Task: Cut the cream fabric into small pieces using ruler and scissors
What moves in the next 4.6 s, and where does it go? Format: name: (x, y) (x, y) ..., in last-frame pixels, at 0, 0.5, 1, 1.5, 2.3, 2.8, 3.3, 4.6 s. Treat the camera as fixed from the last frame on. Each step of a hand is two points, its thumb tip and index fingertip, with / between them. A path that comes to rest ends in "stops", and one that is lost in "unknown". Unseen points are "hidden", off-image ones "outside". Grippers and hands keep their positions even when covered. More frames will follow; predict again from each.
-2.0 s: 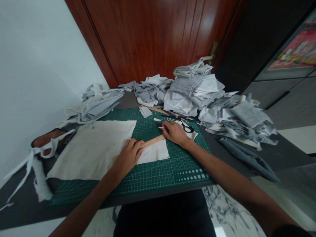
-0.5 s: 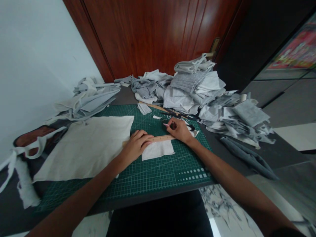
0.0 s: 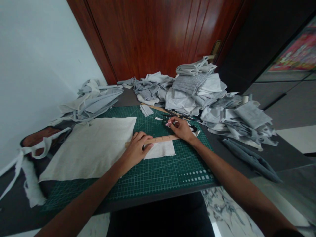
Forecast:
pink tailor's chalk: (168, 124) (158, 128) (161, 128) (163, 163) (153, 143) (150, 145) (149, 145) (160, 143)
left hand: (152, 144)/(153, 139) (148, 142)/(153, 140) (151, 142)/(153, 141) (150, 142)/(153, 141) (147, 142)/(152, 144) (145, 141)/(150, 144) (146, 141)/(146, 147) (147, 141)/(152, 143)
right hand: (167, 123)/(168, 124) (157, 127)/(157, 126) (161, 128)/(161, 127) (162, 165)/(160, 164) (153, 145)/(152, 144) (148, 146)/(149, 147) (148, 147)/(148, 147) (161, 144)/(160, 144)

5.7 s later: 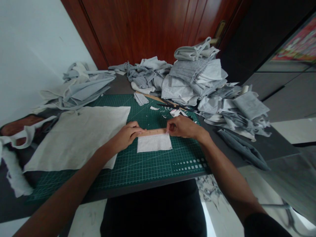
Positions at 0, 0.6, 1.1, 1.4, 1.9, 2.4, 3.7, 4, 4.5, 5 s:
wooden ruler: (151, 132) (150, 132) (150, 133) (149, 133) (150, 132) (150, 133) (144, 123) stops
pink tailor's chalk: (167, 132) (171, 131) (155, 134) (156, 133) (161, 133) (172, 132) (163, 118) stops
small cream fabric piece: (154, 142) (154, 142) (154, 142) (154, 142) (154, 142) (154, 142) (154, 142) (153, 142) (151, 140) (146, 137)
left hand: (140, 131)/(146, 133) (140, 131)/(147, 132) (140, 132)/(146, 133) (141, 132)/(146, 133) (142, 133)/(146, 134) (141, 133)/(147, 133) (147, 136)/(143, 131) (147, 139)/(140, 136) (146, 132)/(142, 135) (148, 138)/(147, 129)
right hand: (170, 133)/(169, 133) (171, 132)/(172, 131) (156, 135)/(157, 135) (157, 135)/(158, 135) (162, 135)/(162, 135) (175, 134)/(174, 132) unknown

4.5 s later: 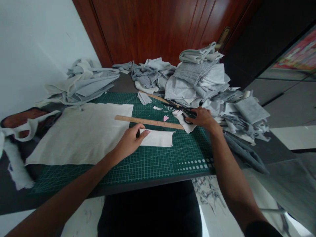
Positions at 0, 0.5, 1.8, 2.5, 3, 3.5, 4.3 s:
small cream fabric piece: (157, 138) (151, 135) (146, 141) (150, 126) (143, 128) (118, 109) (118, 112)
black scissors: (184, 111) (184, 109) (155, 118) (169, 104) (159, 110) (162, 106) (152, 126)
left hand: (149, 131)/(145, 134) (152, 137)/(150, 128) (153, 140)/(152, 138) (148, 124)/(155, 121) (144, 124)/(145, 127) (117, 106)/(123, 109) (115, 110)/(122, 111)
right hand: (186, 118)/(190, 112) (190, 118)/(193, 116) (154, 144)/(158, 133) (157, 127)/(164, 122) (153, 131)/(159, 127) (173, 126)/(167, 128) (175, 141)/(167, 144)

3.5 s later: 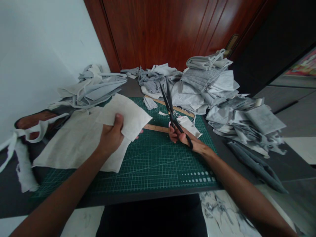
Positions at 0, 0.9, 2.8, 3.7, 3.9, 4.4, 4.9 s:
black scissors: (172, 116) (165, 134) (162, 133) (158, 133) stops
left hand: (125, 111)/(130, 114) (122, 115)/(129, 115) (126, 117)/(128, 120) unknown
right hand: (181, 135)/(173, 135) (183, 152)/(173, 152) (170, 151)/(172, 151) (167, 154)/(173, 150) stops

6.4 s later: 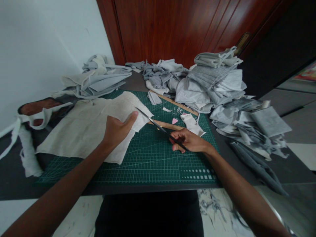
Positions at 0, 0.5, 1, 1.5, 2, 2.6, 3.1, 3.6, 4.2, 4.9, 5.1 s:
small cream fabric piece: (131, 110) (130, 110) (130, 110) (130, 111) (131, 112) (138, 118) (141, 121) stops
left hand: (137, 113)/(133, 111) (137, 113)/(133, 110) (137, 113)/(133, 111) (138, 112)/(132, 111) (140, 114)/(135, 112) (148, 122)/(143, 109) (151, 124)/(144, 109) (153, 126)/(144, 108) (153, 126)/(143, 111) (152, 127)/(146, 114) (152, 127)/(147, 115)

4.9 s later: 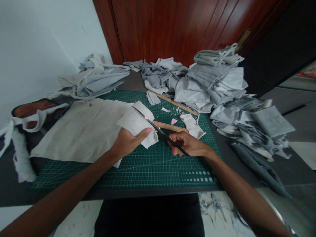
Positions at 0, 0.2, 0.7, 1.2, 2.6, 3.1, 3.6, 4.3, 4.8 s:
small cream fabric piece: (139, 123) (139, 123) (138, 124) (136, 126) (135, 128) hidden hidden (138, 131) (137, 130)
black scissors: (160, 131) (160, 131) (160, 131) (160, 129) (155, 134) (154, 133) stops
left hand: (151, 129)/(144, 115) (151, 129)/(145, 116) (150, 131)/(146, 128) (135, 116)/(133, 126) (137, 119)/(135, 127) unknown
right hand: (167, 156)/(175, 149) (167, 155)/(175, 149) (167, 155)/(177, 148) (166, 153)/(177, 148) (169, 160)/(169, 155) (167, 163)/(168, 155) (170, 158)/(167, 154) (165, 159)/(168, 154) (161, 163)/(169, 155)

